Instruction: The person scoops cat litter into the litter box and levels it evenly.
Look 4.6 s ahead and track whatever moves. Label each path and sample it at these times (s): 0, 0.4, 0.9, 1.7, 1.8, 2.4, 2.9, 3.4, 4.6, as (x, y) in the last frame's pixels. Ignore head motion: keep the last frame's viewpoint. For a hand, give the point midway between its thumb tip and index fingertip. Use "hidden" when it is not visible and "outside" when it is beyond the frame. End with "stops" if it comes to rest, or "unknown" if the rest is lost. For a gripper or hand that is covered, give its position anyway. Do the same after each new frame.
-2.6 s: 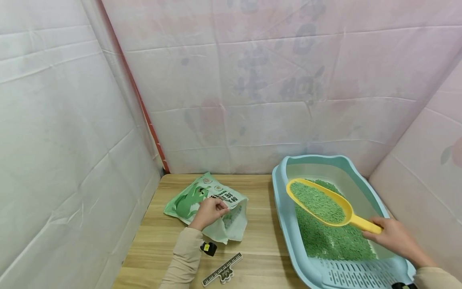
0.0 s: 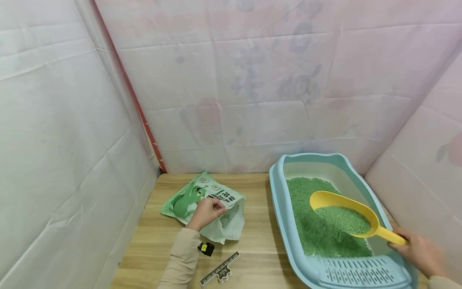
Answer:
yellow plastic litter scoop: (351, 217) (357, 215) (348, 217) (338, 223) (338, 223) (341, 224) (350, 223) (358, 224) (344, 217)
right hand: (403, 244) (412, 242) (397, 242) (388, 240) (391, 241) (397, 242) (411, 242) (420, 243) (407, 231)

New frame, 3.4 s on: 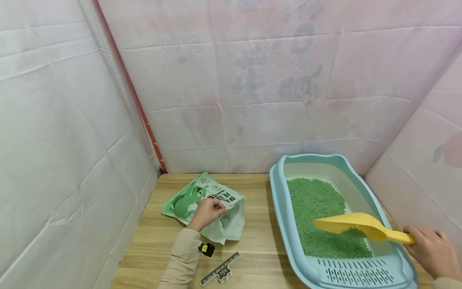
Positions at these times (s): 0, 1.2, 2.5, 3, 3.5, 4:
yellow plastic litter scoop: (358, 225) (344, 218) (330, 205) (330, 202) (318, 202) hidden
right hand: (420, 244) (407, 232) (390, 226) (390, 222) (378, 222) unknown

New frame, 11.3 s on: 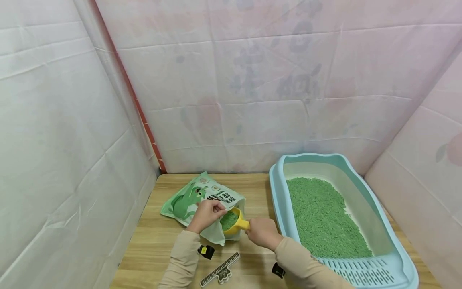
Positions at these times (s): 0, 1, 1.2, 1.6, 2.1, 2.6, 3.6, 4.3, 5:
yellow plastic litter scoop: (232, 221) (237, 225) (239, 227) (241, 227) (247, 229) (257, 231) (275, 211) (293, 199) (309, 193)
right hand: (257, 236) (269, 242) (270, 245) (276, 249) (284, 255) (296, 258) (314, 241) (332, 232) (347, 228)

